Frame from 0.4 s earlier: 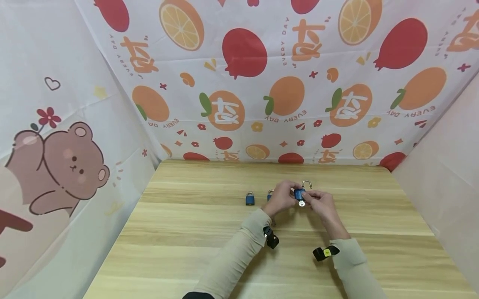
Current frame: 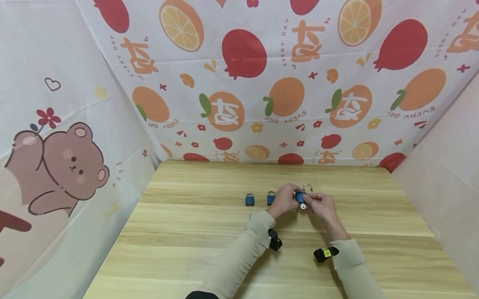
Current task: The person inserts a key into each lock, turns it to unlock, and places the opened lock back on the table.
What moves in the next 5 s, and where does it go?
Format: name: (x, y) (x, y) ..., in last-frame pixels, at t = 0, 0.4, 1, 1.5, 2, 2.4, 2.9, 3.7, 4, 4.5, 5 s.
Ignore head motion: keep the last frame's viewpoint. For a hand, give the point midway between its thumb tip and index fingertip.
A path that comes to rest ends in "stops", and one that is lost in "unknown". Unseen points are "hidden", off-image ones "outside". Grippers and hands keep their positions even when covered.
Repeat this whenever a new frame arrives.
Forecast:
left hand: (289, 198) (290, 201) (289, 204) (290, 205) (290, 205) (289, 205) (290, 205) (287, 199) (284, 194) (272, 188) (264, 195)
right hand: (293, 197) (293, 201) (293, 205) (292, 206) (290, 208) (289, 208) (292, 208) (298, 201) (299, 196) (297, 190) (291, 191)

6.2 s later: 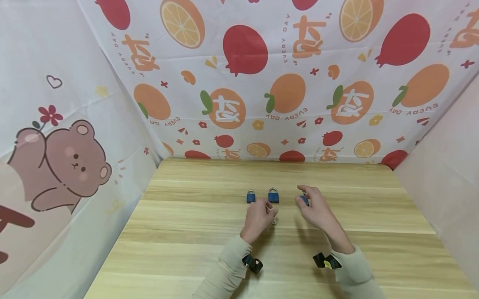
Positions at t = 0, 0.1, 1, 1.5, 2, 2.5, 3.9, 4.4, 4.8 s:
left hand: (262, 211) (262, 212) (259, 224) (260, 223) (258, 223) (258, 223) (259, 222) (262, 224) (261, 218)
right hand: (285, 192) (285, 193) (304, 196) (310, 200) (310, 201) (311, 202) (306, 203) stops

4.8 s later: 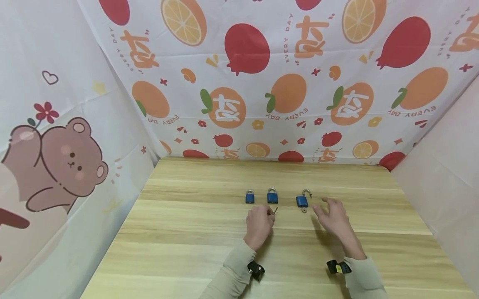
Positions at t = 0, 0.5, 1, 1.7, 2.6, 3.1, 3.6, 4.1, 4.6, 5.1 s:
silver key: (275, 212) (269, 205) (267, 195) (268, 189) (273, 184) (275, 184) (276, 183) stops
left hand: (260, 218) (256, 207) (254, 198) (253, 193) (259, 187) (261, 186) (262, 186) stops
right hand: (306, 203) (307, 202) (307, 199) (302, 194) (289, 185) (277, 185) (269, 185) (266, 185) stops

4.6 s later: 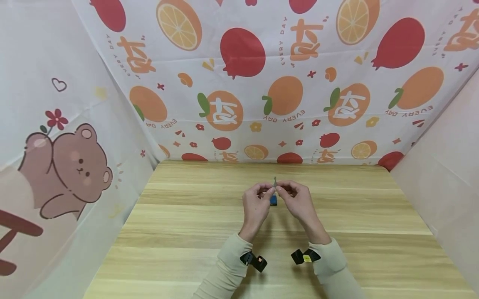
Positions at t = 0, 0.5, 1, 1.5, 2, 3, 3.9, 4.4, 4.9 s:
silver key: (275, 184) (276, 182) (282, 184) (283, 185) (287, 184) (294, 186) (300, 190) stops
left hand: (262, 188) (263, 187) (260, 184) (259, 186) (257, 186) (260, 195) stops
right hand: (264, 186) (265, 185) (270, 186) (272, 187) (276, 186) (284, 187) (290, 192) stops

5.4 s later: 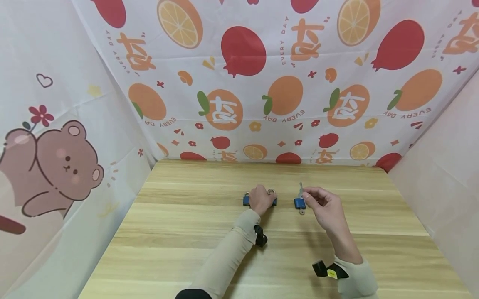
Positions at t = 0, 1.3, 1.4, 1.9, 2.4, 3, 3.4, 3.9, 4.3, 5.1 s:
blue padlock: (274, 200) (276, 191) (276, 189) (277, 184) (276, 180) (278, 178) stops
silver key: (301, 190) (303, 189) (303, 190) (302, 191) (297, 195) (288, 197) (284, 196) (283, 195) stops
left hand: (259, 197) (263, 188) (263, 187) (263, 181) (263, 177) (265, 173) stops
right hand: (291, 193) (293, 191) (293, 192) (292, 193) (287, 196) (278, 199) (274, 198) (273, 196) stops

